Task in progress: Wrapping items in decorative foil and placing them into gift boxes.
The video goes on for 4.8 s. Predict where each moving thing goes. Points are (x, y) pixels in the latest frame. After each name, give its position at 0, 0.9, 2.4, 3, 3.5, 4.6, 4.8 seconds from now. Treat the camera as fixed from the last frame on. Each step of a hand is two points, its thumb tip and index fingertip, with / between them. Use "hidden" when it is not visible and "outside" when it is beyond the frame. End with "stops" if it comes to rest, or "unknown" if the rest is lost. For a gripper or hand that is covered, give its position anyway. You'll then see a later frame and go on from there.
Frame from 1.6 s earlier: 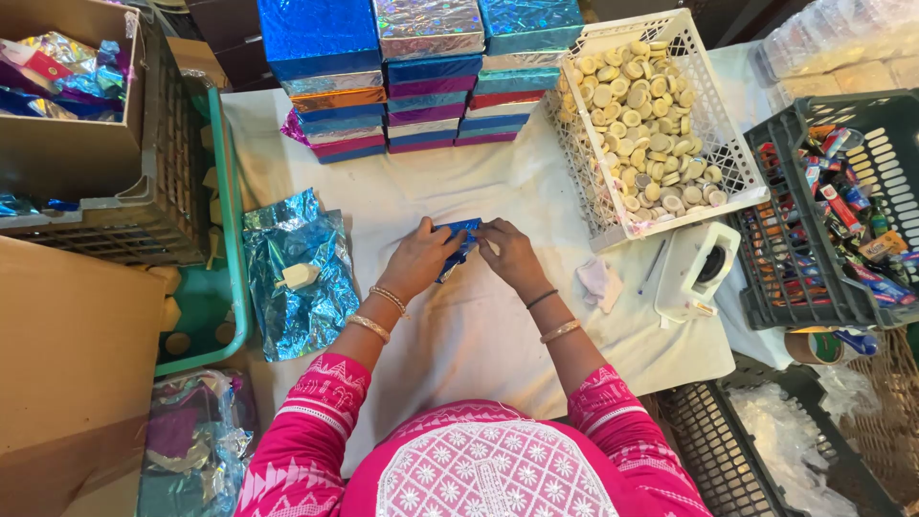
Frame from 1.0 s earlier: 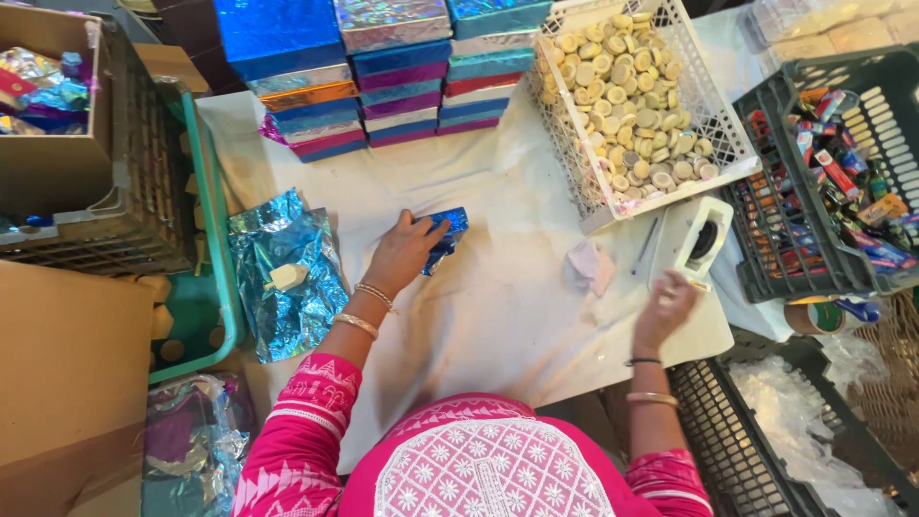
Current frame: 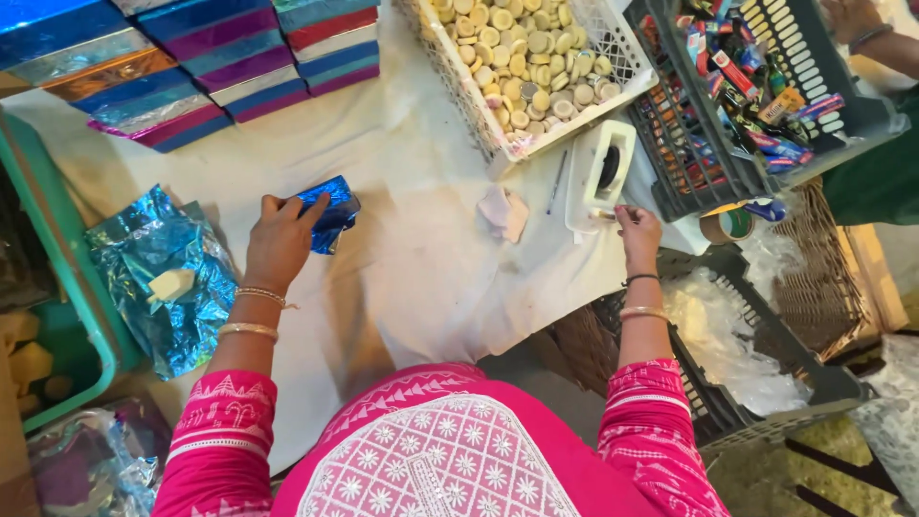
small box wrapped in blue foil: (326, 210) (319, 216) (319, 223) (316, 222) (320, 219) (314, 224) (316, 225)
left hand: (304, 224)/(328, 197) (295, 230)/(319, 201) (302, 239)/(319, 206) (301, 242)/(316, 210) (300, 243)/(314, 210) (290, 239)/(296, 218) (294, 240)/(295, 220)
right hand: (618, 205)/(618, 210) (608, 223)/(616, 226) (337, 200)/(343, 198) (329, 204)/(336, 190) (339, 206)/(358, 189) (343, 226)/(321, 206) (373, 232)/(360, 201)

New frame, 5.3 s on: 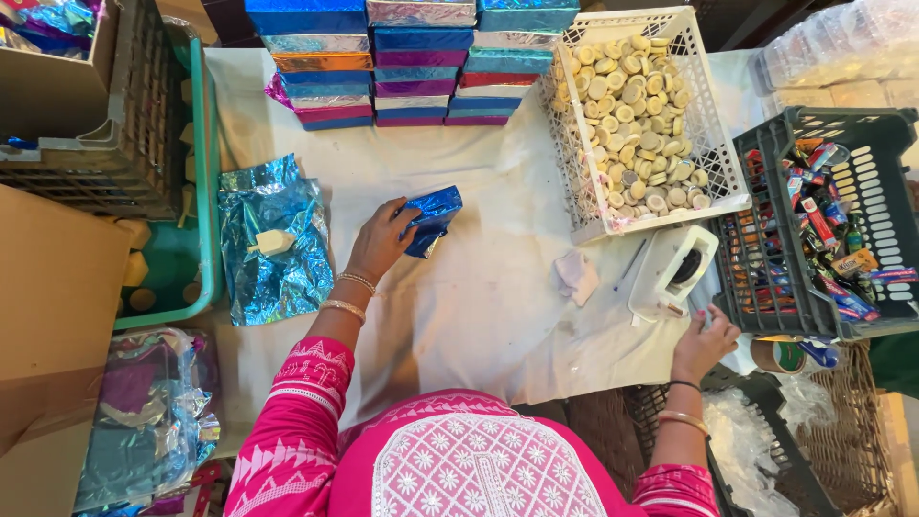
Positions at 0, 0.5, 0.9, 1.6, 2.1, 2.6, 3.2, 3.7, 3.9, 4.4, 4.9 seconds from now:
left hand: (414, 228)/(417, 210) (412, 229)/(414, 211) (412, 229)/(414, 212) (412, 232)/(413, 214) (412, 231)/(410, 215) (410, 232)/(408, 216) (409, 232)/(406, 217) (410, 232)/(408, 214) (408, 230)/(403, 201) (419, 213)/(398, 176) (419, 247)/(399, 223)
right hand: (700, 312)/(711, 306) (680, 303)/(688, 305) (681, 300)/(685, 304) (678, 316)/(681, 320) (581, 309)/(585, 305) (432, 208)/(437, 210) (417, 209)/(423, 208) (424, 216)/(436, 195) (442, 217)/(456, 200) (433, 290)/(434, 278) (464, 234)/(475, 208)

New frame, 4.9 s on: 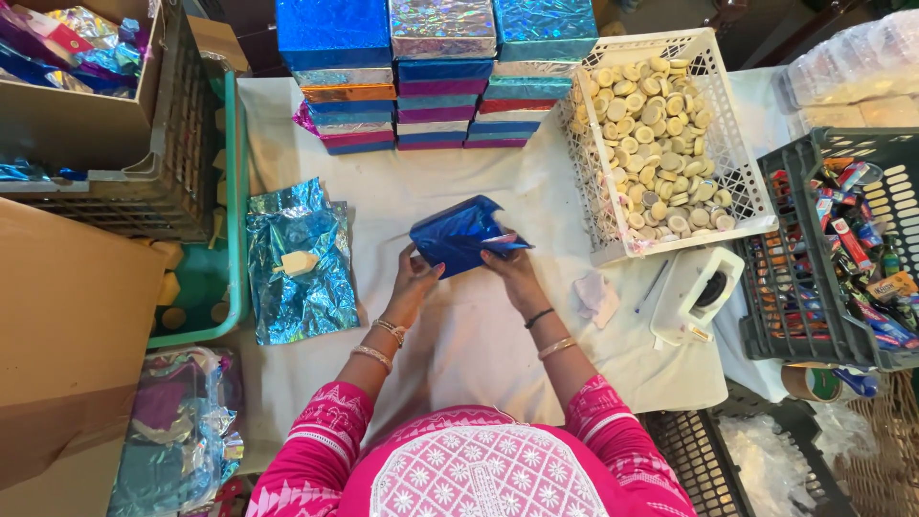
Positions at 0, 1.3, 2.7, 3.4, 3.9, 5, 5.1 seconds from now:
left hand: (439, 266)/(420, 241) (446, 245)/(452, 201) (460, 226)/(454, 213) (467, 239)/(452, 203) (466, 238)/(454, 211) (456, 215)/(450, 209) (452, 220)/(448, 210)
right hand: (484, 253)/(495, 227) (485, 242)/(481, 230) (470, 235)/(482, 201) (491, 225)/(482, 209) (479, 231)/(490, 199) (470, 256)/(467, 224) (472, 255)/(468, 223)

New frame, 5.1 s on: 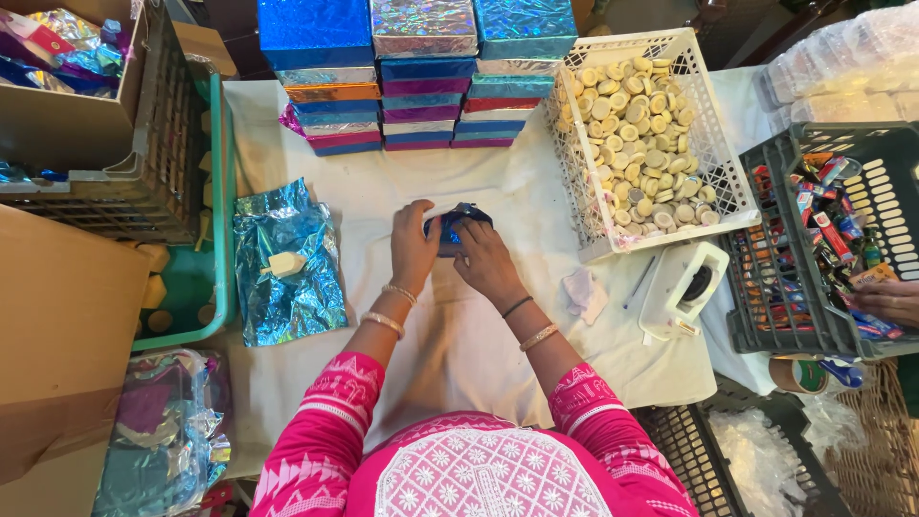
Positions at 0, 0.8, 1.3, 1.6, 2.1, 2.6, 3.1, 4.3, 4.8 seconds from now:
left hand: (439, 221)/(435, 212) (453, 257)/(465, 233) (455, 257)/(464, 225) (457, 256)/(464, 223) (455, 259)/(461, 229) (450, 261)/(462, 232) (450, 258)/(461, 236) (437, 229)/(424, 221) (437, 236)/(421, 221)
right hand: (460, 256)/(456, 224) (485, 229)/(493, 208) (488, 213)/(499, 202) (473, 239)/(497, 217) (474, 237)/(481, 221) (476, 239)/(480, 218) (470, 237)/(465, 228) (471, 240)/(445, 222) (469, 239)/(444, 219)

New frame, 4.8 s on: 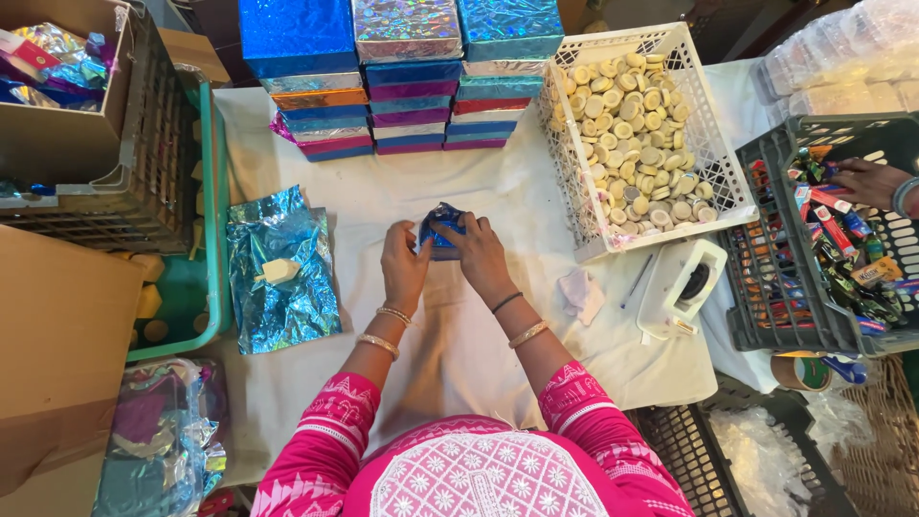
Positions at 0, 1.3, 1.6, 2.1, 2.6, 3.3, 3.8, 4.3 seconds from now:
left hand: (429, 240)/(412, 226) (438, 261)/(447, 232) (451, 273)/(451, 234) (451, 272)/(451, 231) (442, 256)/(442, 227) (434, 219)/(439, 209) (431, 221)/(435, 217) (440, 228)/(436, 211)
right hand: (461, 243)/(435, 224) (463, 236)/(461, 216) (458, 226)/(467, 198) (471, 205)/(473, 194) (470, 220)/(467, 201) (463, 218)/(458, 209) (463, 222)/(458, 214) (453, 226)/(454, 217)

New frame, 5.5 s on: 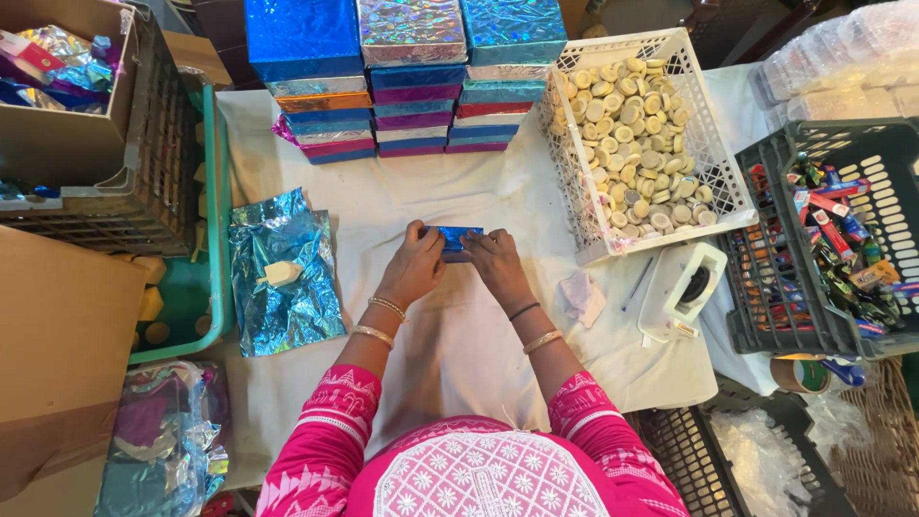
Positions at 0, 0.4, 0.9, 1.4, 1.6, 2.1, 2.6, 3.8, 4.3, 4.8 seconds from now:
right hand: (467, 255)/(462, 237) (466, 256)/(462, 238) (484, 259)/(489, 247) (711, 339)/(723, 337) (699, 330)/(696, 333) (692, 318)/(695, 318) (694, 330)/(697, 331) (504, 269)/(506, 269) (456, 235)/(460, 235) (454, 243)/(470, 231)

